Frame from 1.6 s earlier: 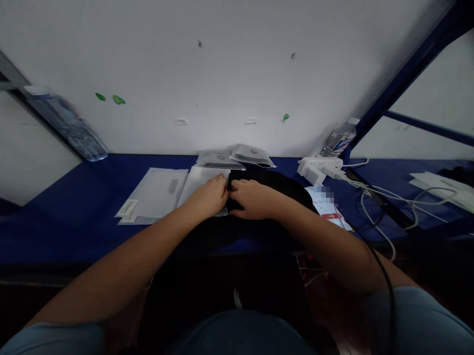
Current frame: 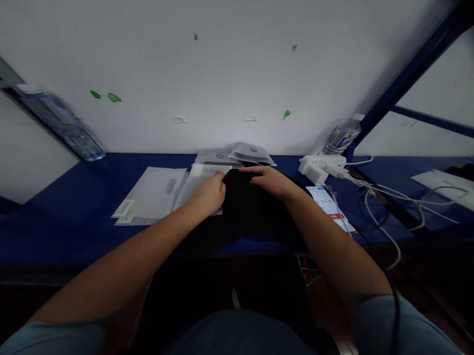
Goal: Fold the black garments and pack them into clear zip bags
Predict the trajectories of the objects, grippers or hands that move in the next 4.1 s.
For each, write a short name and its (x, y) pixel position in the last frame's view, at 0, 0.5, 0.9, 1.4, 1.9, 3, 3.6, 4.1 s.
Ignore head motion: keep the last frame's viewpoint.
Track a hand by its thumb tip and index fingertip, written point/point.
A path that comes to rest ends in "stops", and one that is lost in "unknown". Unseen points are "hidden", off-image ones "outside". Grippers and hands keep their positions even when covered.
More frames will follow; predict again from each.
right hand: (252, 184)/(237, 173) (247, 184)/(235, 178) (242, 174)/(247, 185) (241, 185)/(238, 181) (244, 184)/(232, 178) (242, 181)/(234, 176) (241, 175)/(243, 172) (241, 187)/(241, 173)

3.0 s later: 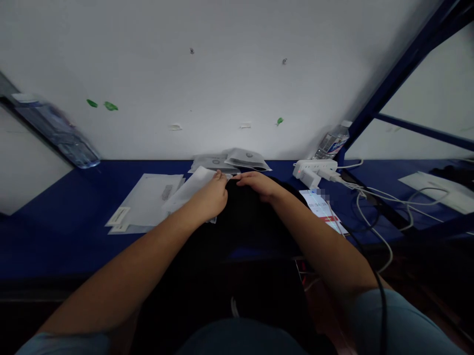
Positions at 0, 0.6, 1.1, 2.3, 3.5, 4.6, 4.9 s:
clear frosted zip bag: (195, 191) (204, 188) (202, 190) (200, 193) (198, 197) (198, 194) (208, 184)
left hand: (221, 190)/(227, 176) (222, 193)/(229, 178) (222, 188)/(225, 184) (220, 185)/(221, 184) (220, 180)/(223, 181) (220, 184)/(222, 180) (223, 188)/(223, 176)
right hand: (238, 187)/(230, 182) (238, 181)/(239, 178) (237, 193)/(237, 179) (232, 194)/(232, 182) (234, 191)/(225, 179) (230, 196)/(232, 180) (240, 185)/(243, 173)

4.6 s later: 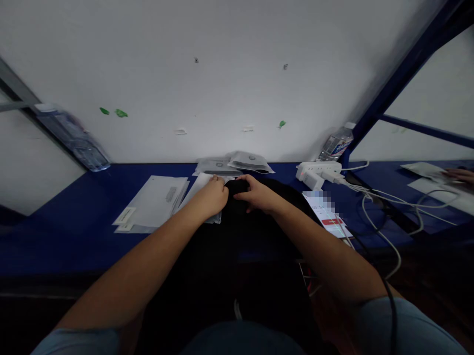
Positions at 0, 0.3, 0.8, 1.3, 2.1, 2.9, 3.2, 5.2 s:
clear frosted zip bag: (201, 195) (211, 186) (208, 186) (210, 185) (207, 183) (205, 181) (203, 182) (208, 181)
left hand: (223, 186)/(225, 182) (226, 190)/(226, 178) (227, 191)/(227, 182) (221, 181)/(227, 183) (222, 188)/(232, 183) (227, 180)/(230, 168) (231, 181)/(232, 169) (232, 184)/(234, 183)
right hand: (233, 198)/(235, 181) (242, 186)/(245, 174) (237, 185)/(243, 177) (233, 182)/(231, 190) (234, 197)/(232, 189) (234, 189)/(233, 181) (233, 193)/(230, 186) (239, 192)/(233, 185)

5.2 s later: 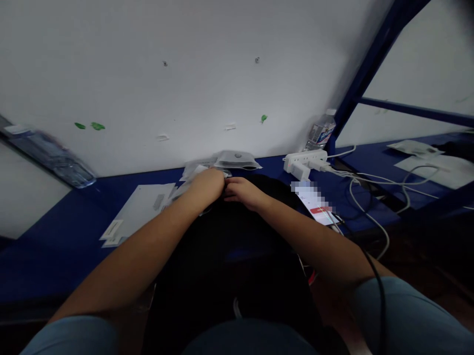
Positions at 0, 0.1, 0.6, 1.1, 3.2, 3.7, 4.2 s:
folded black garment: (222, 192) (224, 193) (216, 192) (208, 192) hidden (213, 199) (208, 200)
clear frosted zip bag: (194, 185) (196, 185) (202, 184) (199, 182) (195, 187) (202, 196) (203, 195)
left hand: (219, 185)/(221, 184) (219, 185)/(222, 183) (208, 195)/(208, 179) (213, 192)/(212, 179) (227, 181)/(231, 179) (215, 178)/(219, 170) (222, 197)/(224, 180)
right hand: (224, 192)/(218, 187) (225, 193)/(217, 186) (220, 202)/(217, 201) (221, 206)/(212, 198) (227, 194)/(219, 181) (231, 198)/(218, 184) (226, 194)/(226, 189)

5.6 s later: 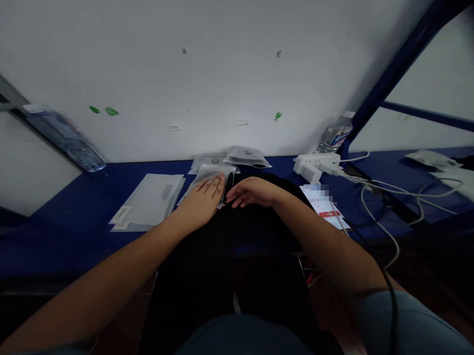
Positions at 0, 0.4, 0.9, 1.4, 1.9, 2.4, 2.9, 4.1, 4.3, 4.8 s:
folded black garment: (213, 189) (213, 190) (212, 189) (213, 193) (217, 204) (216, 206) stops
clear frosted zip bag: (207, 184) (205, 187) (205, 186) (210, 190) (215, 204) stops
left hand: (217, 202)/(225, 180) (220, 199)/(225, 178) (222, 201)/(229, 179) (231, 208)/(240, 188) (230, 163)/(231, 155) (230, 175)/(227, 180) (229, 173)/(227, 176) (231, 172)/(230, 176) (227, 170)/(226, 175) (223, 168)/(224, 173)
right hand: (235, 193)/(227, 198) (239, 201)/(223, 198) (236, 209)/(218, 204) (233, 177)/(232, 183) (232, 181)/(234, 186) (227, 197)/(224, 193) (222, 189)/(216, 190) (225, 174)/(236, 183) (228, 175)/(237, 187) (219, 202)/(217, 200)

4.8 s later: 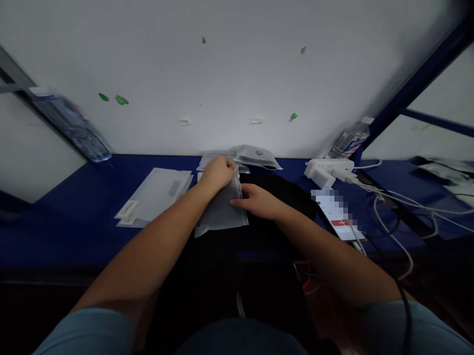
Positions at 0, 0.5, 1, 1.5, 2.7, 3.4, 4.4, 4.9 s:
folded black garment: (224, 208) (224, 208) (224, 209) (224, 207) (225, 209) (223, 208) (220, 199) (216, 199)
clear frosted zip bag: (222, 206) (222, 206) (223, 206) (222, 205) (224, 207) (223, 206) (219, 198) (215, 198)
left hand: (234, 167)/(234, 172) (233, 169)/(234, 172) (233, 173)/(234, 176) (231, 173)/(231, 175) (240, 170)/(240, 172) (240, 169)/(238, 173) (229, 218)/(245, 197) (230, 217)/(244, 200)
right hand: (230, 203)/(227, 200) (236, 182)/(236, 193) (233, 199)/(232, 203) (238, 198)/(235, 194) unknown

